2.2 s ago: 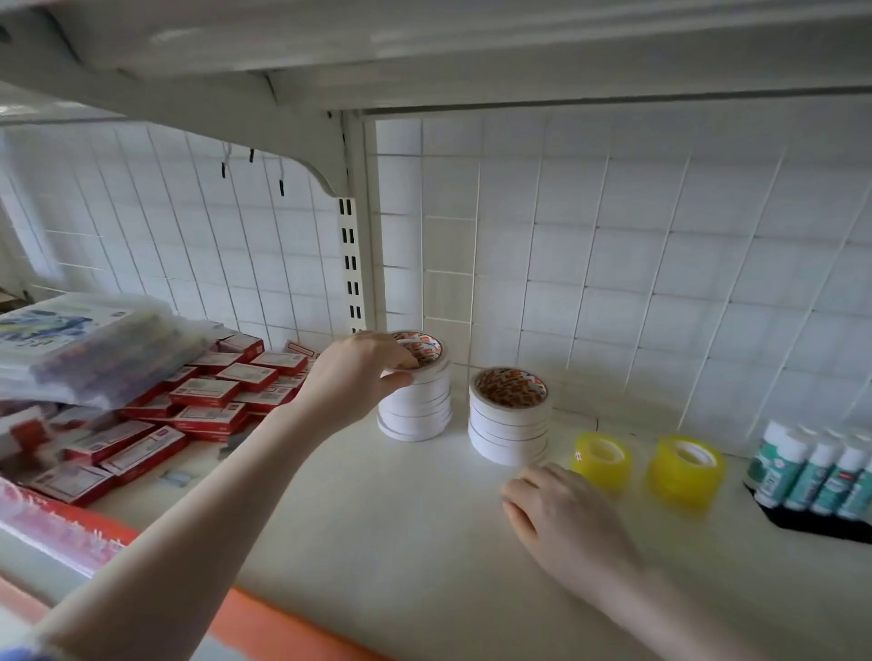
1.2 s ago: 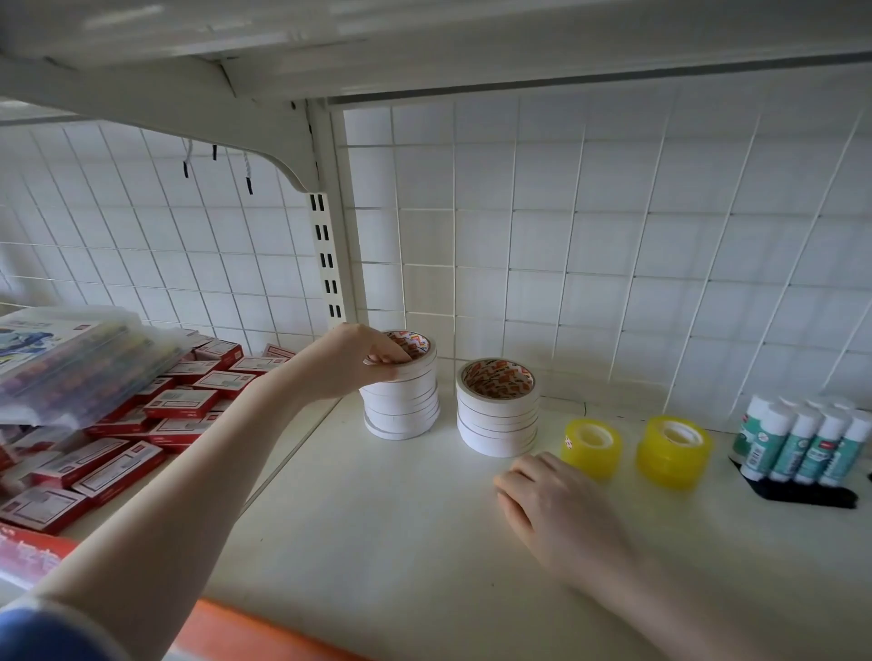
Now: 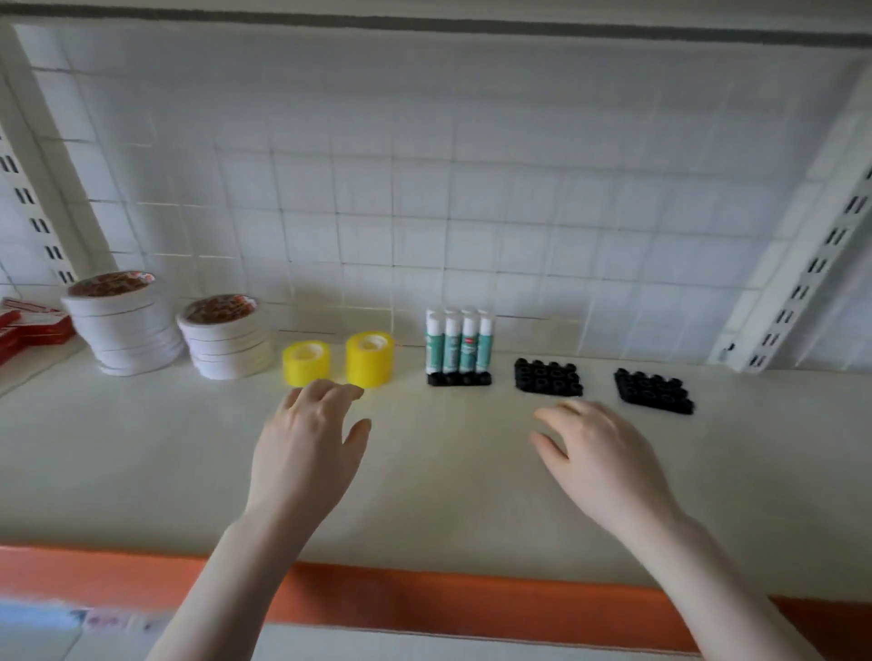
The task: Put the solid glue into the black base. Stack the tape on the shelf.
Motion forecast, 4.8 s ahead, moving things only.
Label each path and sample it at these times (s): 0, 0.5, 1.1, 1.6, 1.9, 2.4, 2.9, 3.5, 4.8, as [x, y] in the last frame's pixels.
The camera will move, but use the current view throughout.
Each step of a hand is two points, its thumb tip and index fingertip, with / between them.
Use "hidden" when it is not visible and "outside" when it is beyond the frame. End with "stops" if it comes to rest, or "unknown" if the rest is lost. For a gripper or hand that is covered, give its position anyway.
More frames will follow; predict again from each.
white double-sided tape roll: hidden outside outside outside outside outside outside outside [514, 436]
green and white glue stick: hidden hidden outside outside outside outside outside outside [680, 401]
left hand: [362, 425]/[356, 394] [703, 441]/[680, 410] outside outside outside outside outside outside [571, 482]/[536, 480]
right hand: [536, 428]/[539, 422] outside outside outside outside outside outside outside [697, 380]/[687, 364]

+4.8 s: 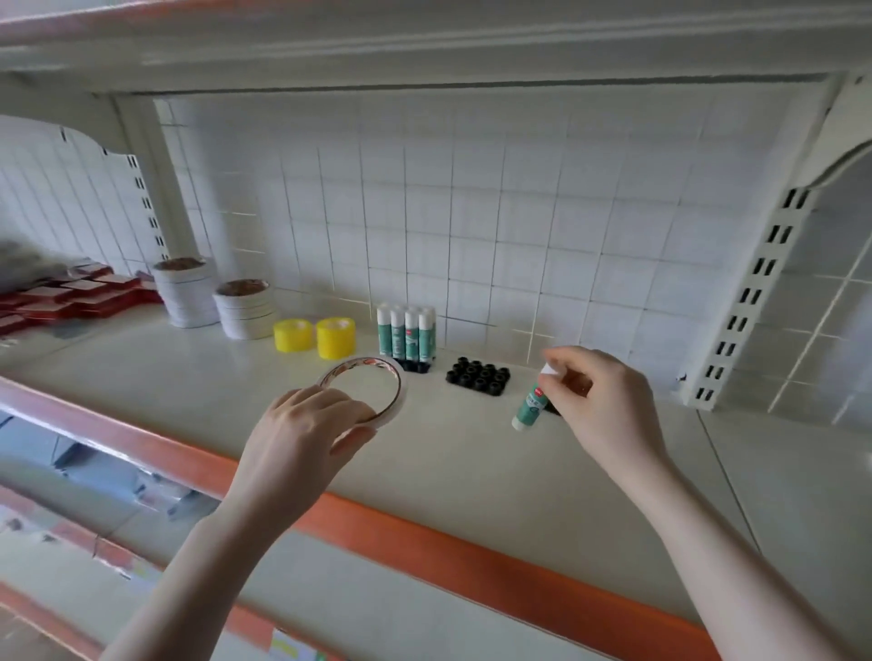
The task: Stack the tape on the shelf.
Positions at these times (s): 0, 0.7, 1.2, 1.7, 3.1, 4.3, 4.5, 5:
white double-sided tape roll: [362, 391] [289, 354] [285, 365] [278, 360] [149, 254] [187, 262] [185, 261] [180, 261]
green and white glue stick: [535, 398] [398, 328] [382, 341] stops
left hand: [372, 423]/[366, 425] [301, 374]/[296, 380] [294, 386]/[292, 386] [290, 376]/[288, 385] [141, 266]/[143, 262] [174, 271]/[187, 271] [169, 270]/[181, 274] [163, 312]/[167, 291]
right hand: [548, 380]/[543, 364] [398, 307]/[394, 299] [381, 321]/[384, 321] [377, 324]/[379, 316] [212, 347]/[222, 362] [215, 346]/[222, 359] [214, 345]/[221, 359] [245, 345]/[261, 357]

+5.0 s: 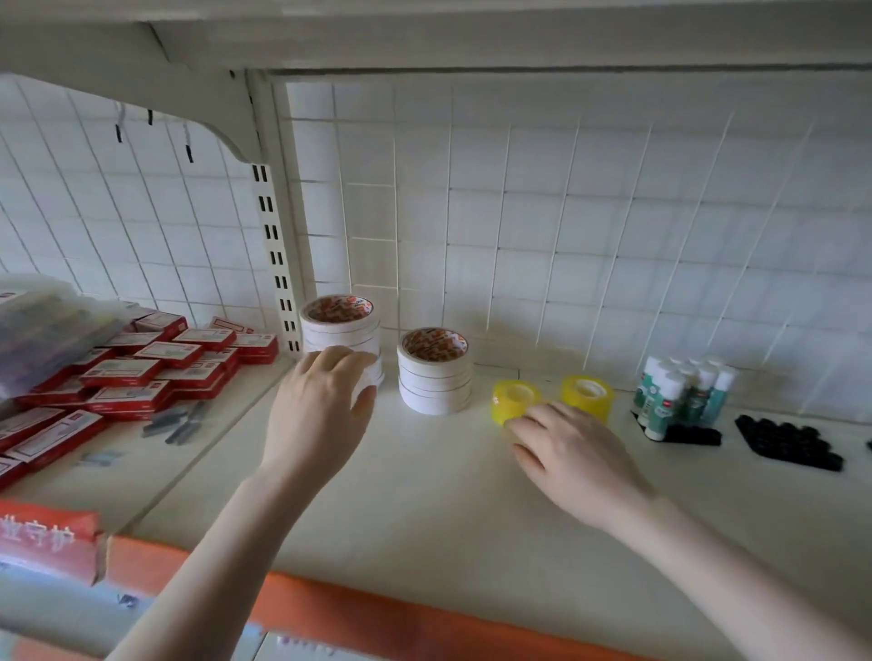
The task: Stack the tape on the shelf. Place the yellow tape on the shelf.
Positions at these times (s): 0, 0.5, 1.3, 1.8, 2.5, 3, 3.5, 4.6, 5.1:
white double-sided tape roll: hidden hidden outside outside outside outside outside [778, 550] [500, 447]
yellow tape roll: hidden hidden outside outside outside outside outside outside [638, 393]
left hand: [363, 398]/[367, 367] [640, 489]/[637, 451] outside outside outside outside outside outside/[836, 620] [551, 486]/[530, 487]
right hand: [518, 441]/[525, 452] outside outside outside outside outside outside outside [657, 420]/[667, 408]

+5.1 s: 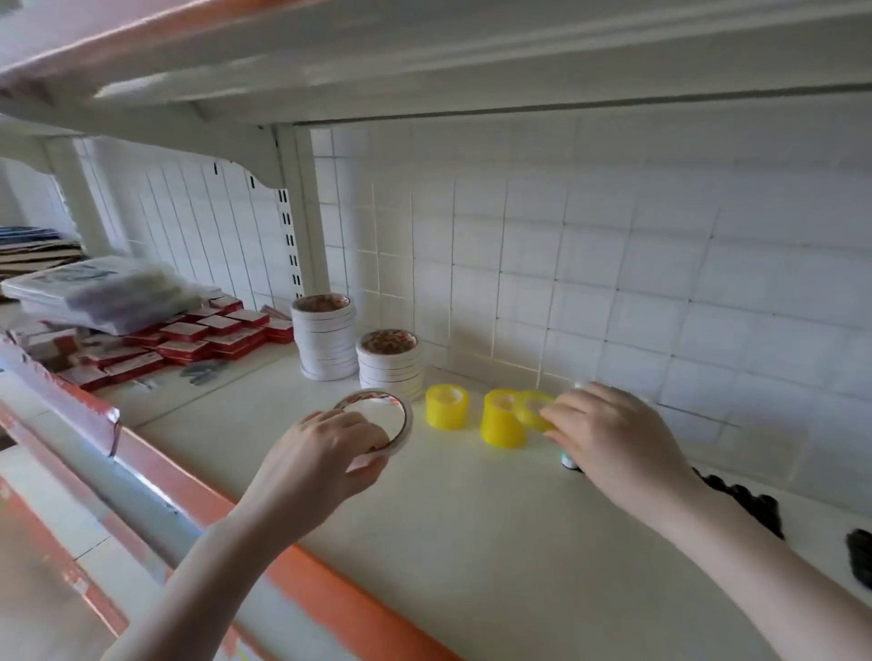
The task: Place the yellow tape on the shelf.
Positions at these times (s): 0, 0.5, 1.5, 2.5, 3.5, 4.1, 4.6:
white double-sided tape roll: [371, 423] [349, 419] [348, 428] [343, 412] [390, 336] stops
yellow tape roll: [535, 410] [460, 392] [447, 394] stops
left hand: [385, 458]/[379, 459] [359, 446]/[357, 450] [354, 455]/[352, 460] [349, 442]/[352, 444] [391, 351]/[391, 350] [393, 351]/[396, 353] [382, 401]/[385, 373]
right hand: [553, 441]/[553, 428] [480, 420]/[481, 411] [440, 410]/[444, 394] [430, 404]/[440, 358] [468, 409]/[479, 392] [469, 411]/[480, 395] [542, 465]/[556, 450]

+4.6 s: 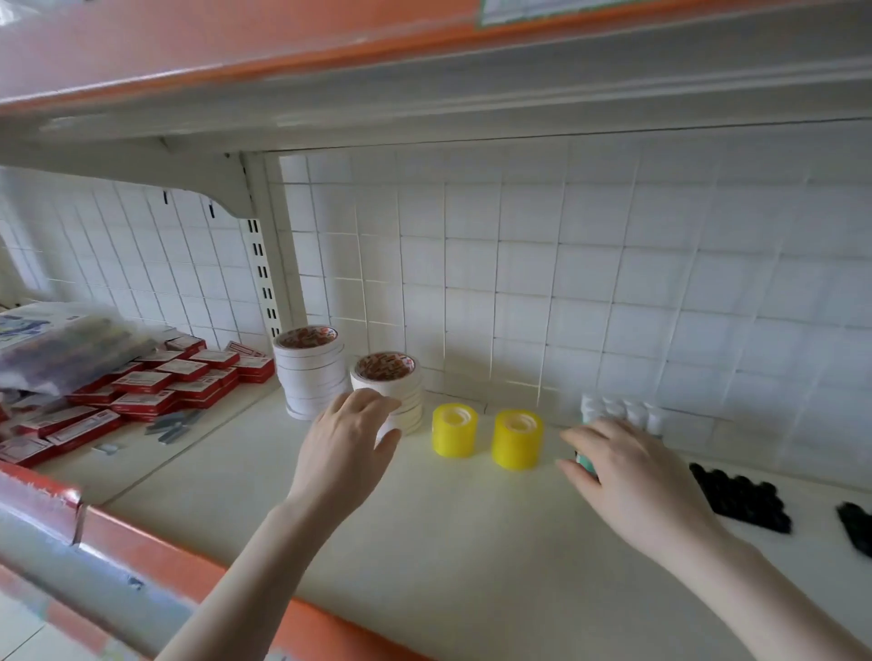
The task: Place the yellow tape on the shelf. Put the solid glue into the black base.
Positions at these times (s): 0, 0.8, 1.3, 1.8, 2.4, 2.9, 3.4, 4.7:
green and white glue stick: hidden outside outside outside outside outside outside [799, 610]
left hand: [393, 437]/[394, 407] [796, 642]/[766, 578] outside outside outside outside outside [824, 596]/[823, 559]
right hand: [566, 484]/[579, 467] outside unknown

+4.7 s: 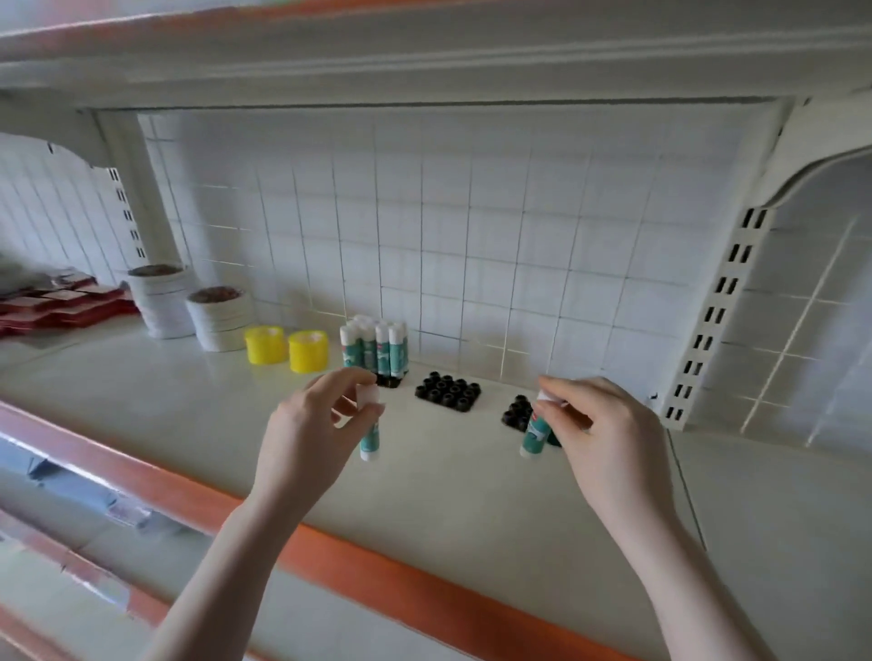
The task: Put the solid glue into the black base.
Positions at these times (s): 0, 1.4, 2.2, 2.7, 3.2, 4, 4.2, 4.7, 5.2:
green and white glue stick: [368, 423] [279, 375] [309, 354] [361, 349] [380, 355] stops
green and white glue stick: [540, 425] [365, 351] stops
left hand: [375, 411]/[374, 387] [280, 369]/[282, 352] [311, 344]/[308, 327] [377, 329]/[375, 311] [386, 341]/[387, 331] [379, 350]/[383, 335] [381, 343]/[384, 325] [444, 409]/[439, 378] [619, 501]/[596, 461]
right hand: [541, 406]/[540, 381] [374, 347]/[370, 344] [429, 350]/[421, 348] [477, 395]/[476, 394] [483, 393]/[481, 395] [480, 381]/[480, 390] [499, 390]/[500, 393] [663, 506]/[667, 513] outside

